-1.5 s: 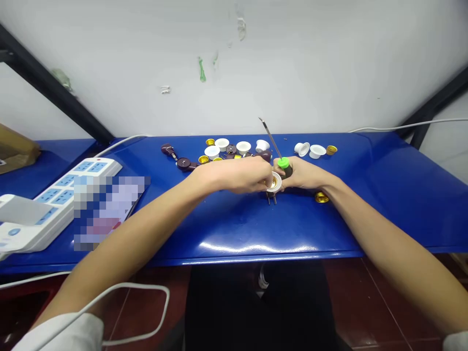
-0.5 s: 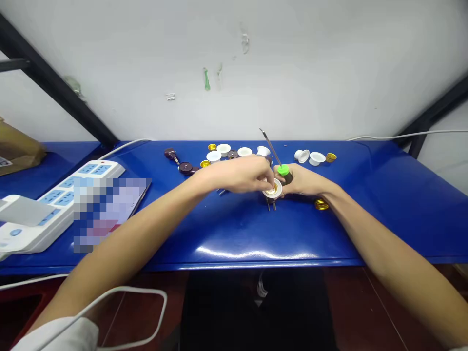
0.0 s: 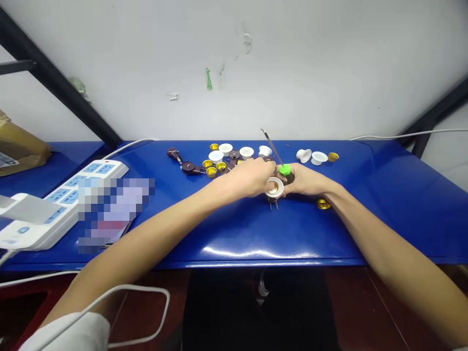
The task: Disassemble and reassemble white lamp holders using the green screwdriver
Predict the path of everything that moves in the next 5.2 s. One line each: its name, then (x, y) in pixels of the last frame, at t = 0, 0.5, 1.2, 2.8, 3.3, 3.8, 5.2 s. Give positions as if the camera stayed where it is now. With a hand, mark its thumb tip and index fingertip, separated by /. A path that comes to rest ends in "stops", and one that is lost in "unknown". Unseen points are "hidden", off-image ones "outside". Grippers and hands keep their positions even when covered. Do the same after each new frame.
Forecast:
left hand: (272, 184)/(267, 179) (270, 187)/(270, 185) (273, 180)/(269, 178) (268, 196)/(266, 201) (266, 193)/(264, 199) (264, 192)/(256, 199) (265, 195)/(259, 202)

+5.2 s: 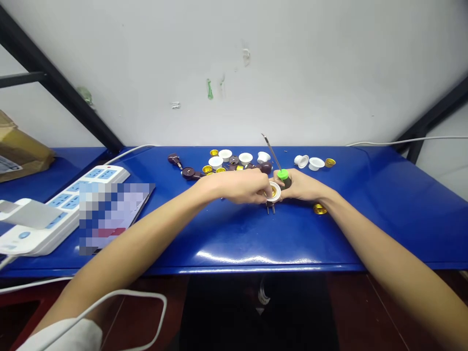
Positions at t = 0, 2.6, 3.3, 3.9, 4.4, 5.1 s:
left hand: (264, 200)/(258, 207) (265, 196)/(265, 197) (268, 196)/(266, 200) (269, 199)/(268, 199) (274, 195)/(274, 187) (276, 201)/(275, 194)

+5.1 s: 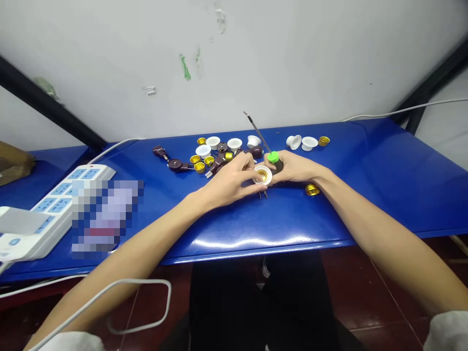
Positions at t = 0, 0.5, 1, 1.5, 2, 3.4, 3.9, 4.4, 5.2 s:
green and black screwdriver: (273, 157) (273, 157) (272, 158) (273, 157) (271, 157) (324, 163) hidden hidden (286, 176)
right hand: (264, 188)/(275, 171) (263, 187)/(273, 172) (263, 187)/(274, 172) (264, 187)/(273, 172) (263, 186)/(276, 169) (322, 176)/(318, 156) unknown

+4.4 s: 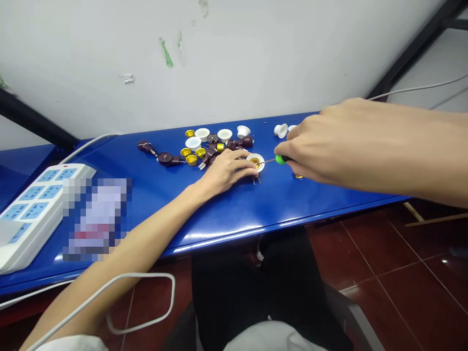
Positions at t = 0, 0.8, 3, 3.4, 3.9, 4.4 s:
green and black screwdriver: hidden (277, 159) (268, 159) stops

